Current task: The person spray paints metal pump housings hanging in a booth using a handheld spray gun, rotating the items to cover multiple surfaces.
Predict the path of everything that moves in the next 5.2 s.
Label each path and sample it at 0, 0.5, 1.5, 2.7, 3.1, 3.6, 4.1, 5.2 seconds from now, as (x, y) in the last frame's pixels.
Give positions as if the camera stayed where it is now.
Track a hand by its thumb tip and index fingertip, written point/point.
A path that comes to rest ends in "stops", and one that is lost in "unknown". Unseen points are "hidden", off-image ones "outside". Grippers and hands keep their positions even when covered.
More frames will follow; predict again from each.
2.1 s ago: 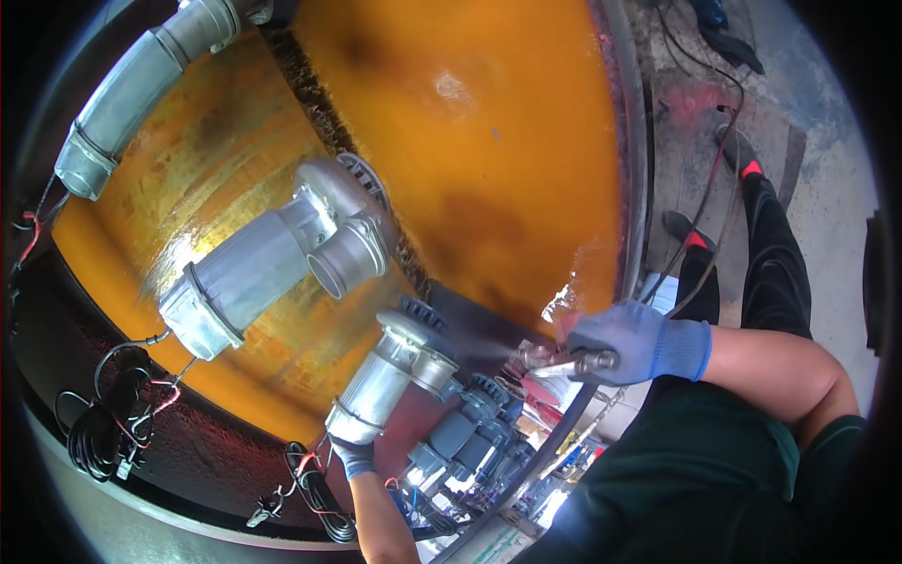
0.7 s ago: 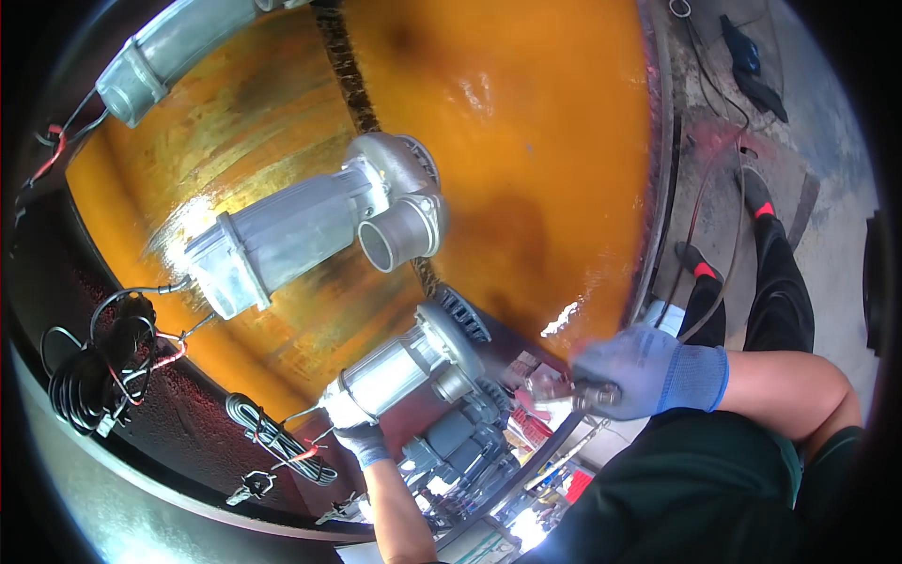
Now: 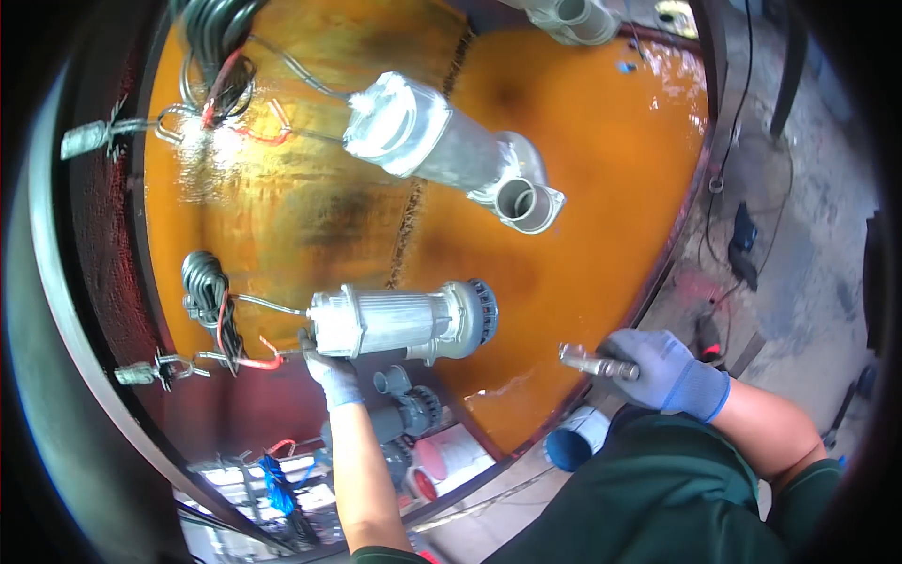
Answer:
metal spray gun: (596, 364) (553, 373) (515, 389) (548, 326) (561, 378) (583, 367) (561, 368) (549, 410)
metal pump with coiled black cable: (399, 321) (404, 329) (382, 343) (366, 358) (318, 435) (356, 394) (353, 377) (390, 337)
left hand: (301, 332)/(315, 312) (335, 320)/(325, 315) (259, 444)/(254, 414) (263, 425)/(268, 400) (230, 448)/(212, 407) (215, 334)/(195, 313) (236, 408)/(212, 387) (247, 424)/(239, 418)
right hand: (602, 381)/(608, 361) (559, 395)/(568, 376) (522, 394)/(532, 374) (545, 367)/(554, 350) (565, 389)/(576, 376) (590, 391)/(602, 364) (573, 390)/(588, 368) (564, 425)/(573, 398)

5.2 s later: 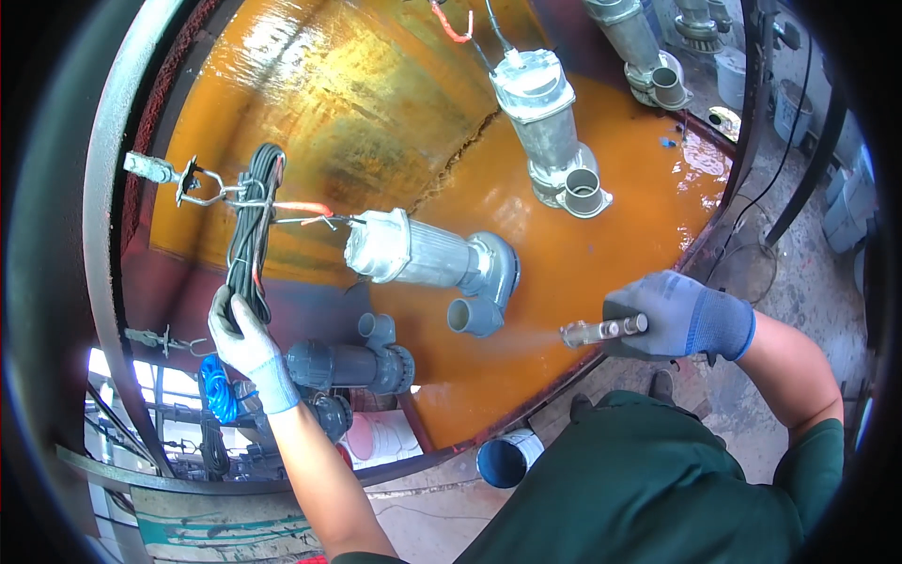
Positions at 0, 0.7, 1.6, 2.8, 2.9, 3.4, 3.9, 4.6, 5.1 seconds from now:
metal spray gun: (602, 331) (556, 296) (411, 276) (537, 248) (529, 230) (527, 294) (541, 295) (532, 314) (548, 270)
metal pump with coiled black cable: (430, 258) (422, 247) (388, 255) (416, 248) (414, 245) (422, 243) (407, 267) (397, 266) (418, 251)
left hand: (234, 298)/(224, 290) (252, 275)/(237, 273) (275, 272)/(258, 269) (272, 270)/(252, 262) (273, 268)/(253, 261) (265, 256)/(249, 248) (243, 245)/(216, 230) (237, 256)/(234, 219) (217, 321)/(210, 283)
right hand: (614, 345)/(623, 324) (569, 317)/(581, 296) (431, 301)/(443, 271) (542, 272)/(557, 252) (535, 256)/(547, 227) (541, 305)/(552, 280) (554, 312)/(566, 290) (539, 327)/(552, 309) (555, 294)/(566, 275)

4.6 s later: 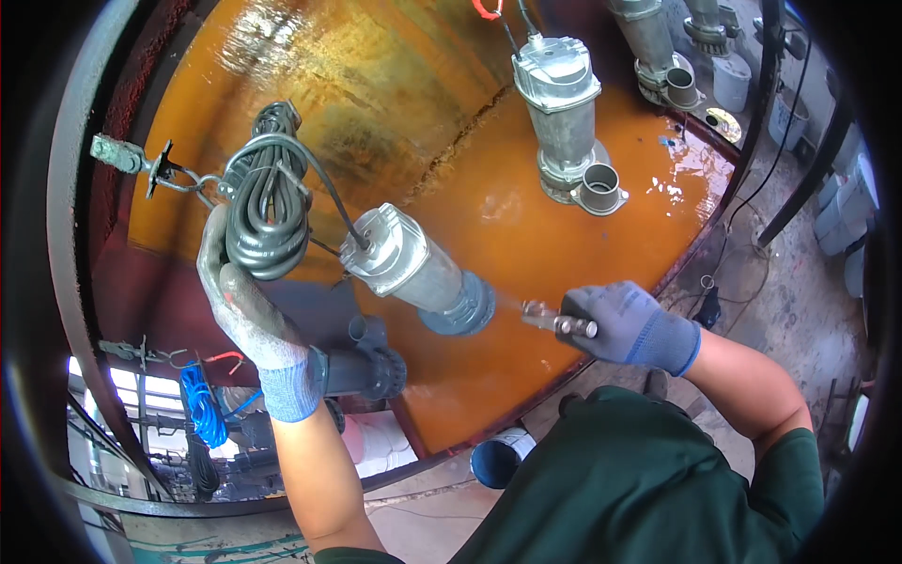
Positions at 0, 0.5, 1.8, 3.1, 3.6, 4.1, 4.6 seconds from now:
metal spray gun: (558, 321) (577, 275) (551, 299) (638, 348) (644, 320) (641, 353) (631, 337)
metal pump with coiled black cable: (416, 271) (433, 252) (401, 273) (433, 263) stops
left hand: (219, 260)/(215, 212) (196, 340)/(187, 292) (249, 319)/(214, 295) (229, 315)/(206, 301) (232, 311)/(207, 298) (225, 311)/(205, 298) (217, 314)/(200, 303)
right hand: (566, 337)/(578, 316) (585, 301)/(596, 280) (561, 314)/(567, 309) (645, 365)/(647, 345) (642, 350)/(643, 339) (647, 367)/(649, 357) (630, 359)/(632, 354)

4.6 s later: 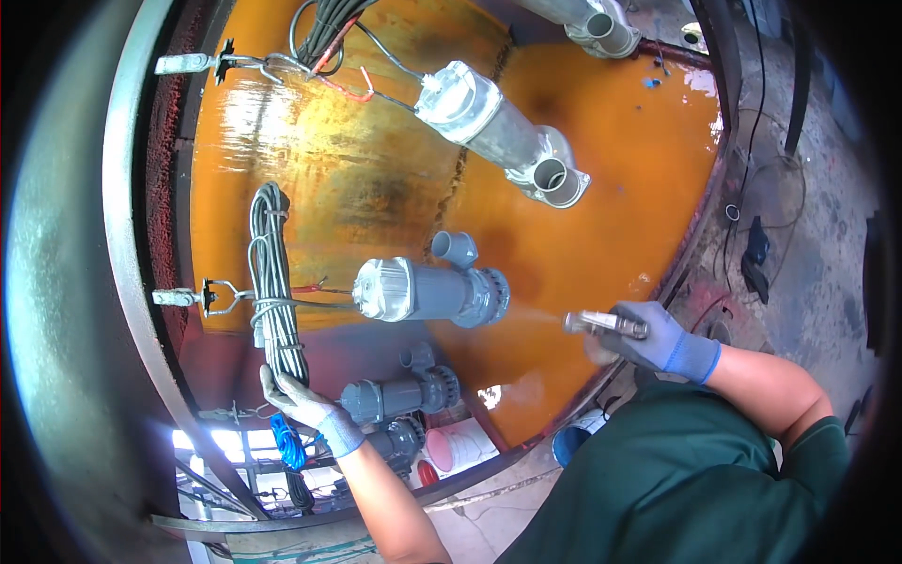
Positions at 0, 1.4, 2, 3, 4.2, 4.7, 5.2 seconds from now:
metal spray gun: (603, 324) (615, 331) (607, 330) (598, 281) (568, 298) (593, 298) (605, 264)
left hand: (275, 374)/(264, 368) (242, 369)/(250, 360) (256, 357)/(256, 352) (244, 313)/(263, 315) (255, 382)/(252, 358) (256, 388)/(250, 362) (255, 388)/(254, 369)
right hand: (602, 347)/(609, 339) (628, 342)/(628, 328) (623, 340)/(619, 322) (606, 309)/(608, 295) (579, 314)/(583, 297) (602, 309)/(612, 300) (610, 288)/(615, 283)

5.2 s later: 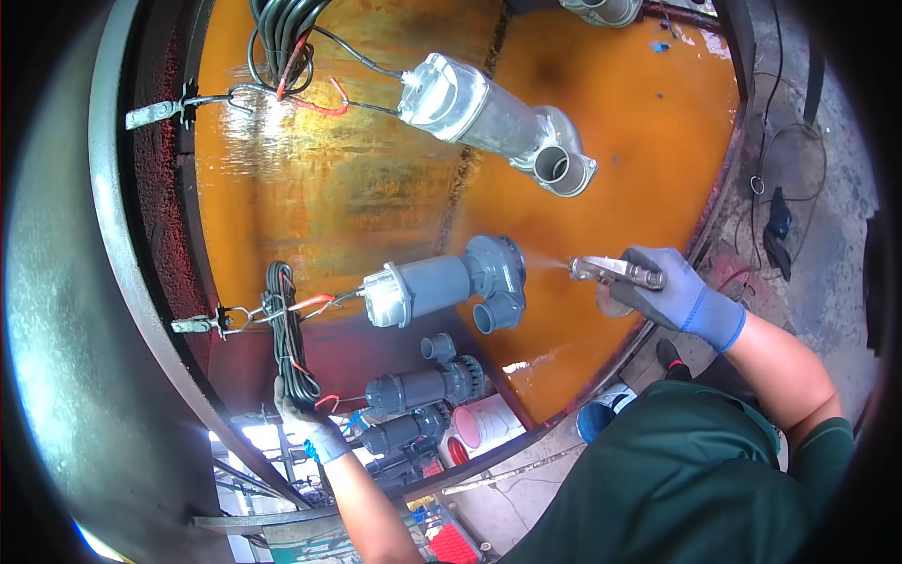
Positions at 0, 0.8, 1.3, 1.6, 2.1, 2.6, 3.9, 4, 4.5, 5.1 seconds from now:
metal spray gun: (613, 272) (607, 329) (575, 297) (587, 295) (608, 304) (609, 308) (575, 315) (581, 292) (593, 328) (611, 337)
metal pump with coiled black cable: (440, 283) (448, 283) (447, 279) (447, 274) (449, 278) (449, 283) (447, 292) (446, 292) (449, 290) (448, 300)
left hand: (280, 394)/(279, 375) (293, 366)/(285, 357) (298, 366)/(285, 356) (299, 363)/(287, 355) (297, 362)/(286, 353) (293, 357)/(283, 345) (264, 293)/(246, 281) (263, 288)/(246, 275) (260, 282)/(249, 270) (255, 285)/(251, 273)
right hand: (617, 299)/(624, 291) (615, 343)/(622, 324) (580, 332)/(591, 314) (592, 330)/(597, 313) (615, 330)/(620, 315) (618, 321)/(625, 311) (580, 341)/(586, 323) (586, 328)/(594, 312) (602, 348)/(610, 325) (616, 352)/(622, 332)

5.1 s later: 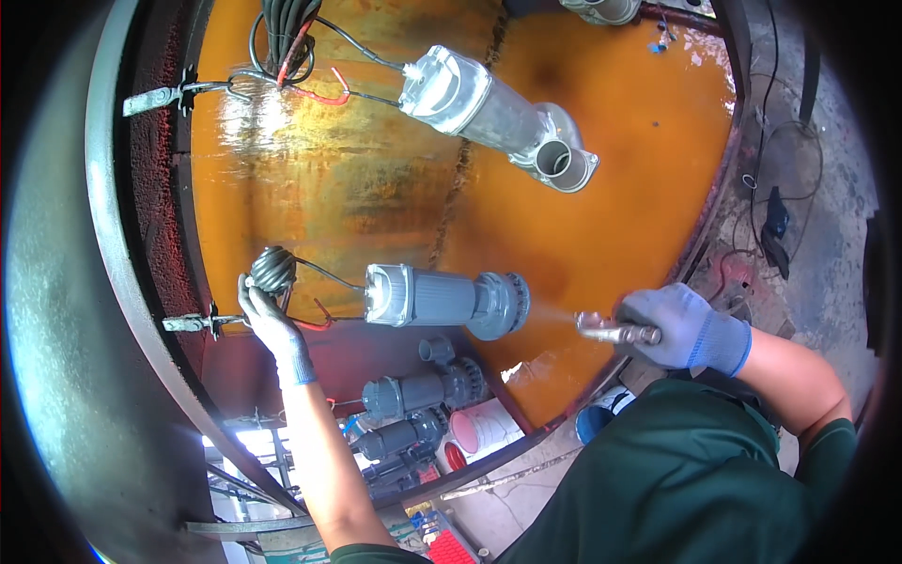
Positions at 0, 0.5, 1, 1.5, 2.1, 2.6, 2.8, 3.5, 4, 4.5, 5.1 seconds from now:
metal spray gun: (616, 331) (607, 305) (607, 288) (490, 369) (452, 328) (399, 330) (432, 361) (327, 303) (348, 316) (335, 321) (343, 271)
metal pump with coiled black cable: (444, 300) (439, 301) (310, 381) (242, 454) (230, 483) (257, 457) (286, 426) (231, 467) (312, 387) (323, 384) (323, 384)
left hand: (246, 285)/(242, 274) (236, 345)/(231, 317) (263, 360)/(258, 331) (288, 373)/(279, 347) (289, 395)/(282, 375) (264, 392)/(243, 374) (264, 389)/(241, 362) (291, 392)/(282, 376) (286, 362)/(282, 351) (425, 375)/(416, 367) (538, 409)/(537, 403)
right hand: (621, 346)/(627, 326) (608, 336)/(615, 322) (619, 315)/(624, 301) (509, 395)/(502, 362) (475, 366)/(474, 345) (436, 384)/(435, 363) (453, 386)/(457, 371) (356, 342)/(376, 331) (358, 348)/(366, 311) (339, 344)/(350, 309) (356, 293)/(357, 274)

